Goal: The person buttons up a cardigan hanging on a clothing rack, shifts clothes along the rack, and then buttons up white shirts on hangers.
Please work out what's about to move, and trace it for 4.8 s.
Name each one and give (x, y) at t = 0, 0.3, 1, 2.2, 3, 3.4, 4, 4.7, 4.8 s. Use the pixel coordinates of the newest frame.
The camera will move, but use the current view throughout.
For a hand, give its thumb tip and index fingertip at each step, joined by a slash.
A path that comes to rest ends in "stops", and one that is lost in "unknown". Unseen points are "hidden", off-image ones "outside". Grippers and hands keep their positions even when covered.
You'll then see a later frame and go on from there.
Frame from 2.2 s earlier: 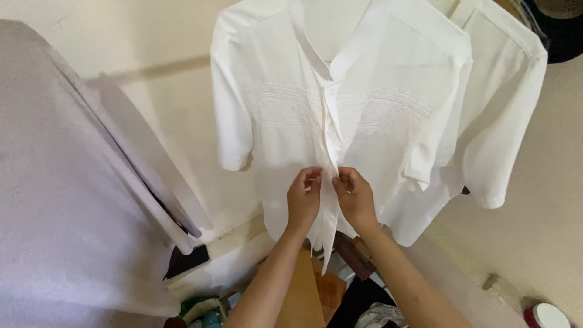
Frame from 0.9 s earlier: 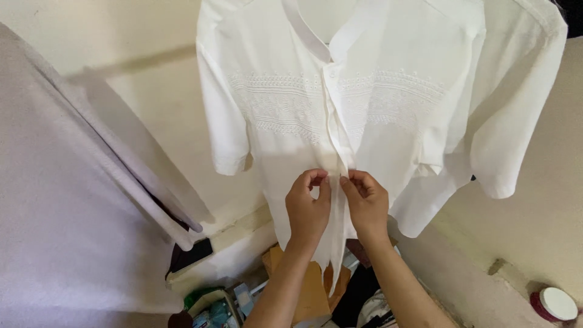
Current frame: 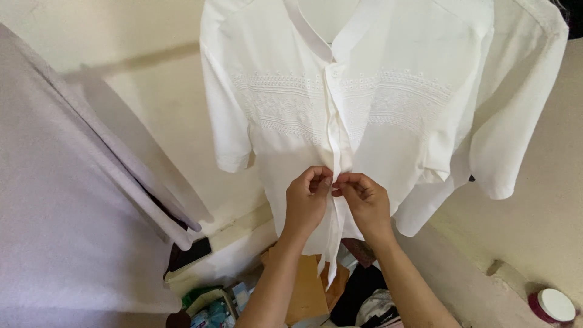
left hand: (328, 178)/(332, 175) (334, 177)/(337, 176) (336, 168)/(336, 169) (327, 179)/(327, 171) (305, 192)/(301, 193) (321, 208)/(314, 206) (329, 198)/(325, 199) (333, 203)/(330, 204) (332, 203)/(330, 203)
right hand: (343, 185)/(338, 181) (341, 181)/(341, 179) (343, 179)/(345, 170) (330, 197)/(329, 194) (344, 196)/(345, 199) (335, 211)/(346, 216) (345, 202)/(350, 207) (339, 208)/(341, 209) (341, 207)/(340, 207)

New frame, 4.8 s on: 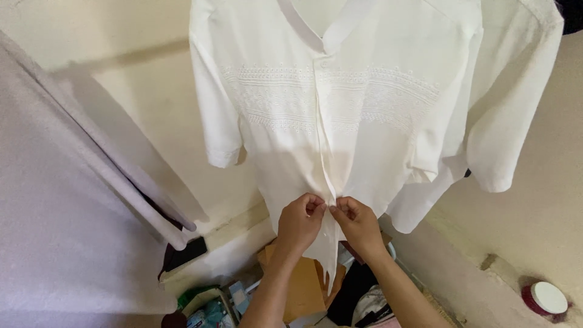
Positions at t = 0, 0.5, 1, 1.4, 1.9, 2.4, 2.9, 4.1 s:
left hand: (324, 205)/(322, 205) (324, 205)/(322, 205) (322, 205)/(324, 206) (336, 207)/(328, 209) (322, 203)/(321, 206) (321, 205)/(322, 204) (326, 206)/(326, 206) (329, 227)/(323, 229)
right hand: (333, 208)/(332, 209) (335, 209)/(334, 205) (334, 212)/(331, 209) (332, 212)/(332, 212) (328, 215)/(330, 211) (329, 216)/(331, 215) (325, 226)/(335, 215) (333, 235)/(332, 233)

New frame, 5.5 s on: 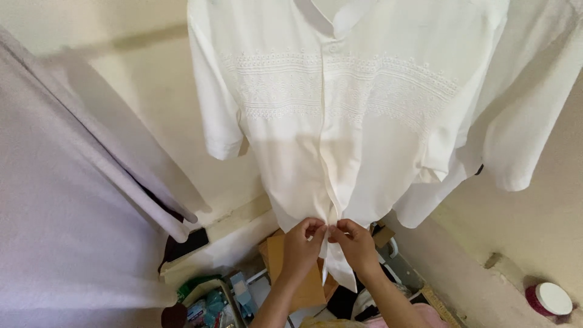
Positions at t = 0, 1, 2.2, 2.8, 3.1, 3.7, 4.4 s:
left hand: (325, 226)/(325, 227) (324, 225)/(323, 225) (321, 222)/(330, 225) (323, 222)/(328, 227) (327, 223)/(330, 226) (327, 242)/(327, 232) (331, 236)/(326, 234)
right hand: (332, 228)/(331, 230) (334, 233)/(329, 229) (329, 233)/(329, 227) (331, 229)/(331, 230) (325, 246)/(331, 244) (344, 229)/(336, 226) (352, 234)/(347, 233)

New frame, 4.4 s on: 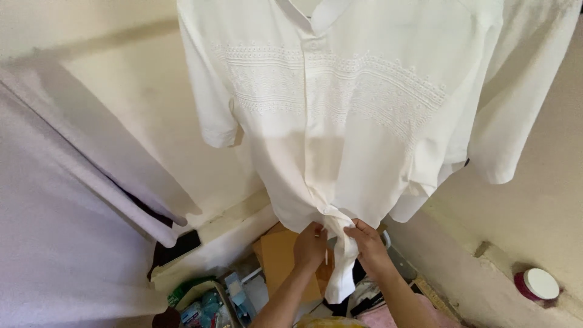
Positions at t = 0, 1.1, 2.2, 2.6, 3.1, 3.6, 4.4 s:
right hand: (346, 228)/(342, 228) (337, 231)/(336, 231) (330, 235)/(335, 246) (332, 234)/(329, 241) (335, 240)/(329, 239) (330, 241)/(333, 243) (328, 238)/(325, 239)

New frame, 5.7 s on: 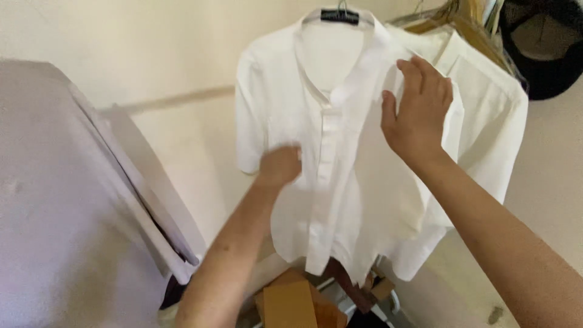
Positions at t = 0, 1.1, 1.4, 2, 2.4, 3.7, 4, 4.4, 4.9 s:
white embroidered shirt on wire hanger: (339, 146) (324, 181) (325, 178) (308, 167) (309, 168) (315, 170) (318, 168) (313, 170) (318, 168)
left hand: (295, 160)/(298, 153) (236, 69)/(239, 67) (226, 104)/(230, 70) (197, 81)/(212, 75) (205, 66)/(213, 70) (230, 58)/(241, 52) (231, 58)/(242, 50) (235, 63)/(245, 52) (233, 83)/(218, 70)
right hand: (386, 96)/(401, 63) (413, 53)/(413, 50) (368, 45)/(385, 16) (346, 19)/(343, 30) (345, 18)/(340, 34) (435, 97)/(434, 106) (455, 125)/(453, 131) (472, 150)/(476, 145) (398, 54)/(398, 37)

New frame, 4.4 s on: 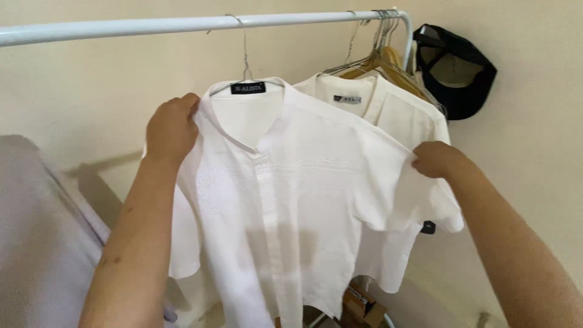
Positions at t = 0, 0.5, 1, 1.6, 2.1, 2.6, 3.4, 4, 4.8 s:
white embroidered shirt on wire hanger: (278, 200) (281, 198) (269, 196) (261, 206) (264, 220) (214, 229) (73, 298) (60, 259) (60, 259)
left hand: (188, 115)/(197, 105) (188, 132)/(173, 123) (119, 176)/(107, 172) (124, 157)/(108, 142) (201, 107)/(210, 118) (110, 100)/(127, 117) outside (23, 128)/outside (321, 103)/(324, 68)
right hand: (414, 163)/(417, 158) (328, 94)/(327, 81) (314, 97)/(314, 95) (293, 109)/(288, 102) (219, 116)/(212, 112) (113, 108)/(139, 76) outside (46, 148)/(49, 86) (385, 102)/(398, 77)

